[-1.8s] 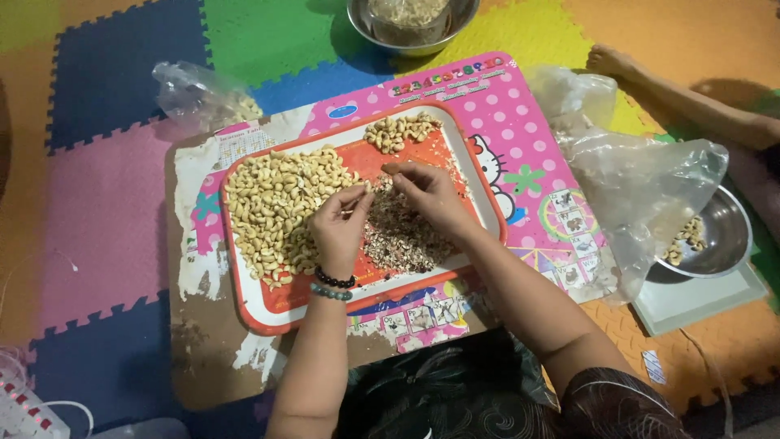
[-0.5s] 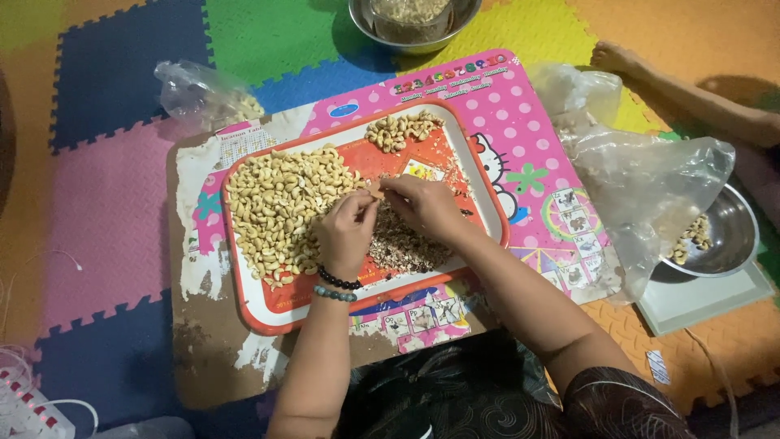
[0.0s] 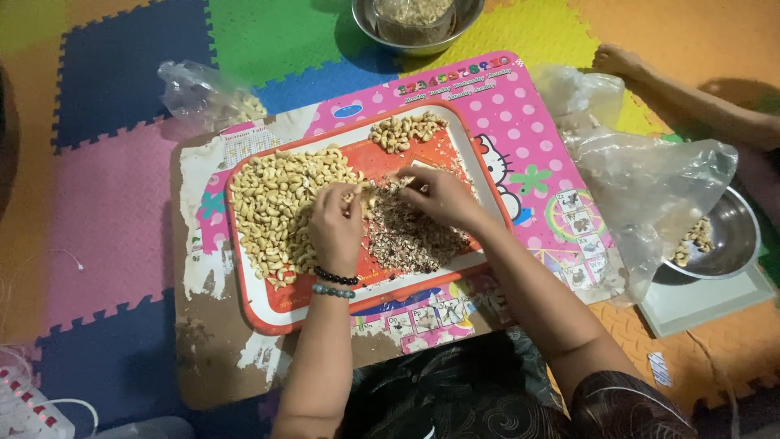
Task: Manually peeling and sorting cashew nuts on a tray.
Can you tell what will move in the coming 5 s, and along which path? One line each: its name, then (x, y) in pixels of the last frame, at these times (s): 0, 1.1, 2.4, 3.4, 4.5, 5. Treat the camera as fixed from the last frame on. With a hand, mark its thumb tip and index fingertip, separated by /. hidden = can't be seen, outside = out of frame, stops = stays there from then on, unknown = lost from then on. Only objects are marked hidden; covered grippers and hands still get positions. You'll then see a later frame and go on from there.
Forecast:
left hand: (355, 195)/(354, 189) (371, 191)/(374, 181) (369, 187)/(369, 178) (374, 189)/(371, 183) stops
right hand: (404, 193)/(395, 178) (412, 176)/(402, 160) (393, 195)/(388, 182) (394, 199)/(381, 189) (397, 195)/(387, 183) (395, 194)/(391, 179)

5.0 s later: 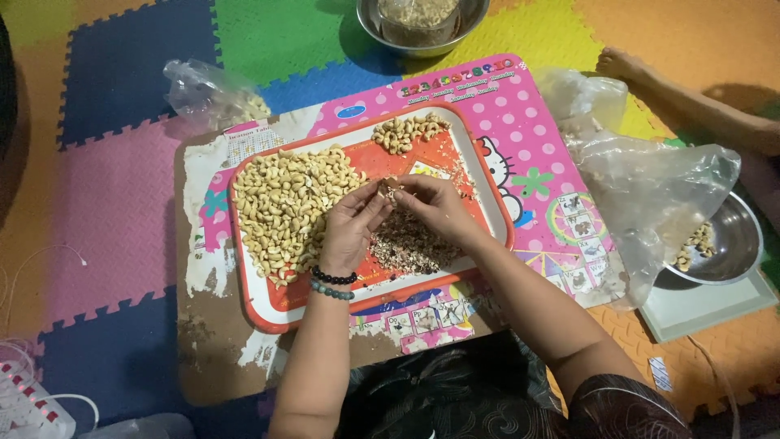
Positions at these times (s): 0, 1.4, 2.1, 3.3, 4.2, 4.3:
small peeling knife: hidden hidden hidden (500, 143) (383, 158) (374, 170)
small pile of unpeeled cashews: (408, 132) (408, 132) (408, 132) (428, 147) (442, 154) (442, 154)
left hand: (378, 195)/(377, 183) (371, 189)/(380, 196) (338, 182)/(343, 181) (355, 191)/(342, 172) (366, 193)/(360, 177) (366, 192)/(362, 177)
right hand: (397, 195)/(393, 180) (399, 197)/(389, 185) (410, 186)/(408, 168) (420, 155)/(423, 143) (384, 171)/(385, 167) (372, 180)/(374, 175)

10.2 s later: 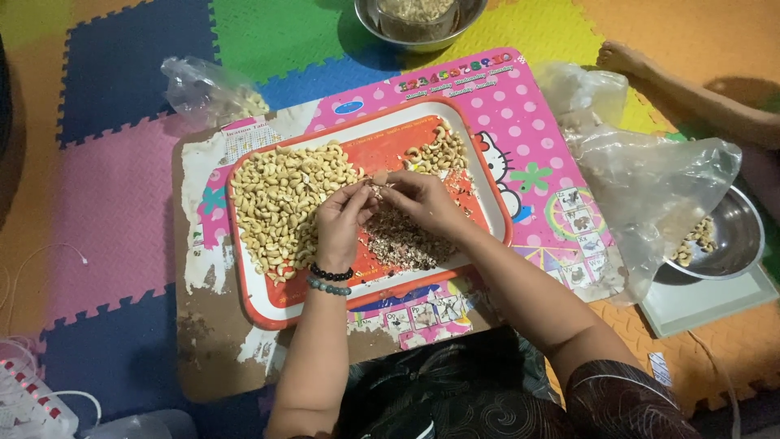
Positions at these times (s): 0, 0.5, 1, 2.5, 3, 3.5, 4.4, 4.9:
small peeling knife: (383, 185) (385, 183) hidden (485, 191) (396, 177) (390, 180) stops
right hand: (385, 194)/(378, 181) (384, 192)/(378, 179) (383, 195)/(376, 185) (412, 182)/(403, 154) (383, 191)/(391, 146) (389, 192)/(380, 172) (383, 189)/(378, 177) (382, 192)/(379, 178)

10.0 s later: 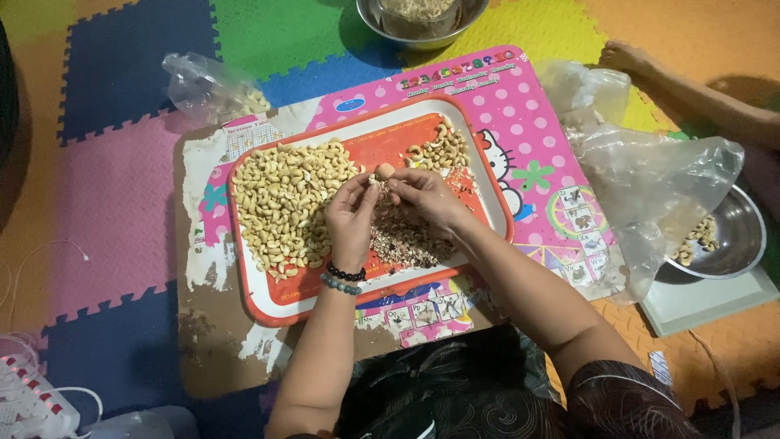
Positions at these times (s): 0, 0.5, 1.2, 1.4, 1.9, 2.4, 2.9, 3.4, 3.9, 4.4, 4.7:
right hand: (391, 179)/(387, 178) (381, 185)/(377, 163) (384, 181)/(378, 168) (386, 180)/(383, 168) (386, 182)/(382, 170) (380, 189)/(381, 166) (381, 191)/(380, 171) (386, 183)/(381, 167) (382, 193)/(379, 166) (384, 193)/(379, 170) (387, 191)/(382, 177)

